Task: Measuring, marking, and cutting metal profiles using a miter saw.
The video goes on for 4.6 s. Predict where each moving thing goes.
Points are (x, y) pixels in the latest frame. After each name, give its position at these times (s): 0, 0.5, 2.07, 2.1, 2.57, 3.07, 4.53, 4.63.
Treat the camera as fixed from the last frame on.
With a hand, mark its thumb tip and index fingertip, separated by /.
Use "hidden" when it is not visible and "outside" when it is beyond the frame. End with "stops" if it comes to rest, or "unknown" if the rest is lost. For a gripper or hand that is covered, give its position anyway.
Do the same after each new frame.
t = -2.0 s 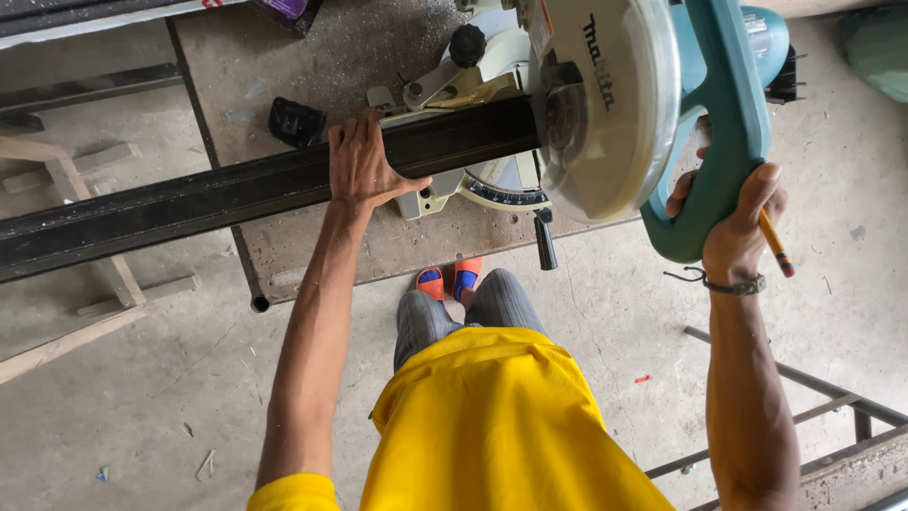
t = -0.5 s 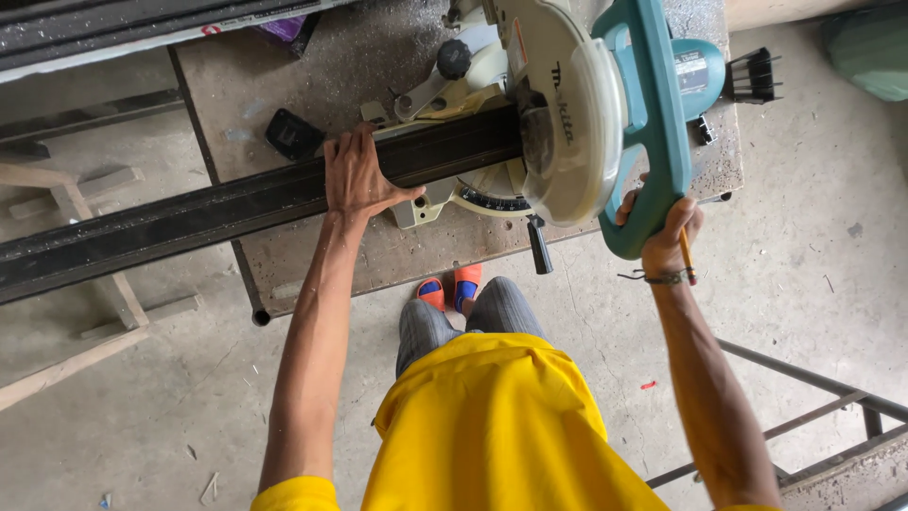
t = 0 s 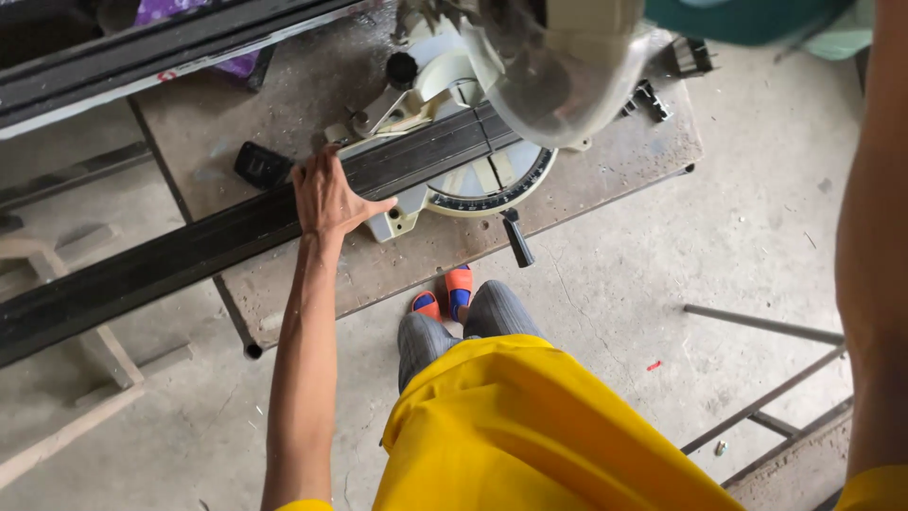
teal miter saw head: (515, 60) outside stops
long black metal profile: (255, 230) (234, 232) (197, 246) stops
short black profile offcut: (518, 121) (518, 121) (642, 100) (643, 100) (630, 63) (627, 99) stops
long dark grey grooved metal profile: hidden hidden (674, 58) (674, 58) (674, 58) (703, 75) (330, 326) (300, 325)
orange pencil: hidden hidden (676, 188) (677, 189) (687, 183) (692, 222) hidden hidden
left hand: (395, 208)/(338, 148) (390, 204)/(330, 152) (517, 235)/(522, 214) (527, 236)/(532, 216) (766, 104)/(774, 88) (678, 109)/(680, 77) (182, 422)/(173, 375) (102, 441)/(89, 392)

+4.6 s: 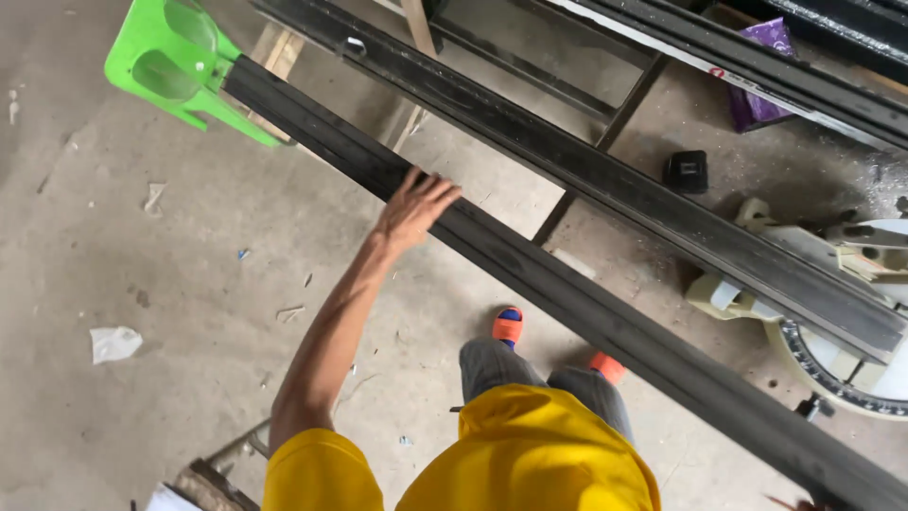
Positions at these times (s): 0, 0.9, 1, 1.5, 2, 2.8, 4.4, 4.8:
long dark grey grooved metal profile: (560, 291) (498, 226) (496, 228) (539, 246) stops
black tape measure: (687, 172) (687, 172) (687, 172) (677, 180) (743, 250) (646, 353) (805, 426) (880, 466)
orange pencil: hidden (748, 414) (758, 424) (765, 460) (763, 307) (646, 354) hidden hidden
left hand: (430, 218)/(467, 190) (656, 177)/(665, 148) (665, 177)/(667, 139) (688, 205)/(683, 153) (756, 273)/(749, 232) (430, 202)/(431, 193) (413, 166)/(423, 183) (417, 168)/(428, 187)

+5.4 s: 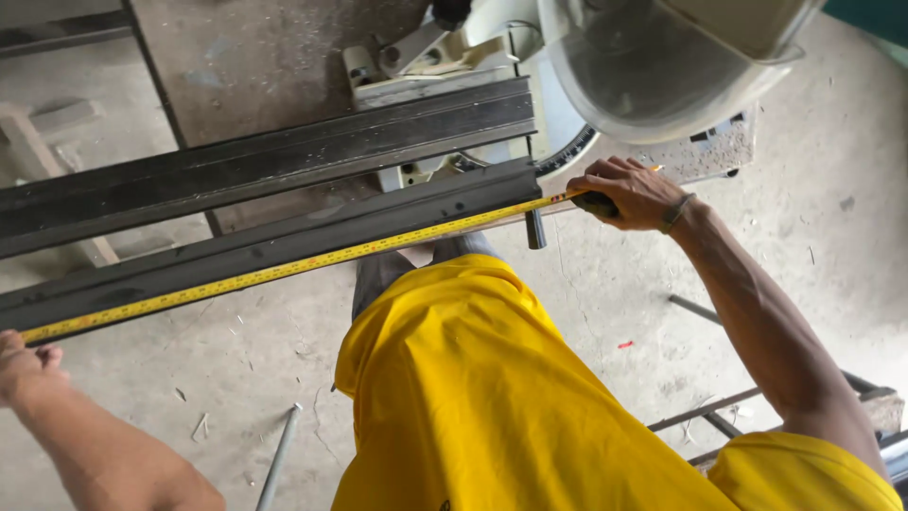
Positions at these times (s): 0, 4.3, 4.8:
black tape measure: (596, 203) (552, 123) (553, 123)
left hand: outside/(42, 337) outside outside

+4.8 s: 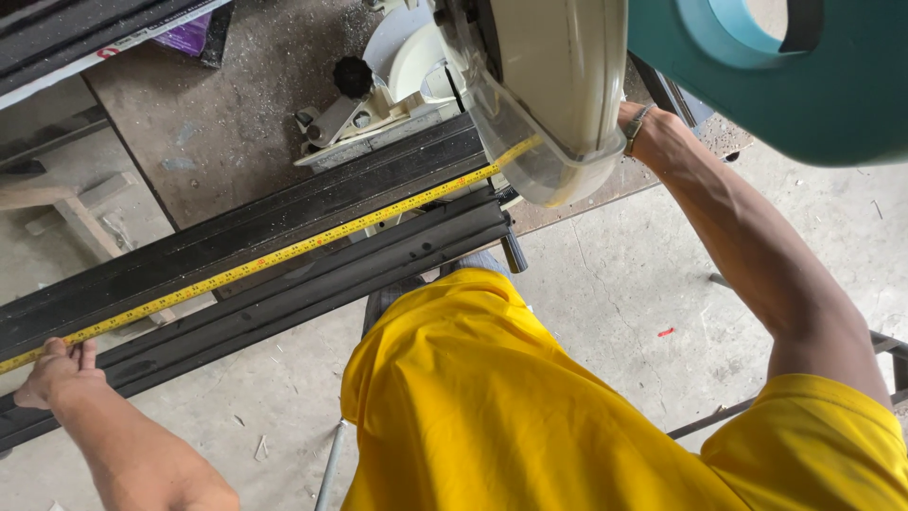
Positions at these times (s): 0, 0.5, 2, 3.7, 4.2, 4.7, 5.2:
teal miter saw head: (638, 78) (638, 78) (638, 78) hidden (605, 158) (608, 169) (596, 172)
long black metal profile: (241, 238) (241, 238) (241, 238) (203, 248) (220, 246) stops
long dark grey grooved metal profile: (263, 312) (263, 312) (235, 331) (187, 362) stops
black tape measure: (546, 138) (521, 249) (595, 191) (595, 191) hidden hidden hidden
orange pencil: hidden (499, 240) (512, 253) hidden (720, 234) (710, 240) (694, 248)
left hand: (14, 365)/(51, 337) (13, 404)/(11, 405) (322, 328)/(319, 269) (374, 221)/(312, 175) stops

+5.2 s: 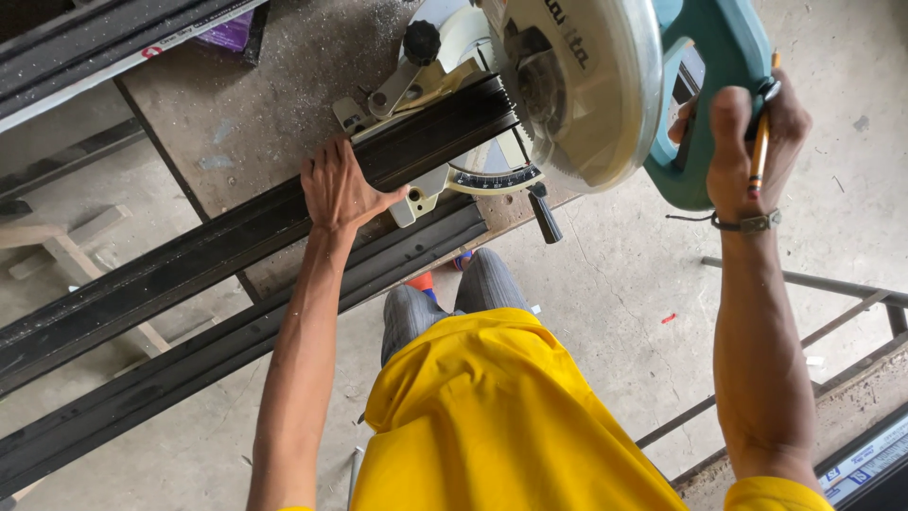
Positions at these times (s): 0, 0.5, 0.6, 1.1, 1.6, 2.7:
teal miter saw head: (650, 88) (697, 71) (691, 71) (654, 91) (651, 97) (644, 94)
orange pencil: (762, 131) (781, 135) (785, 136) (806, 140) (798, 148) (787, 154)
left hand: (408, 186)/(345, 146) (409, 192)/(345, 129) stops
right hand: (726, 89)/(715, 94) outside/(773, 7) (846, 6)/outside (805, 58)/(711, 98) (798, 67)/(708, 115) (788, 79)/(699, 122)

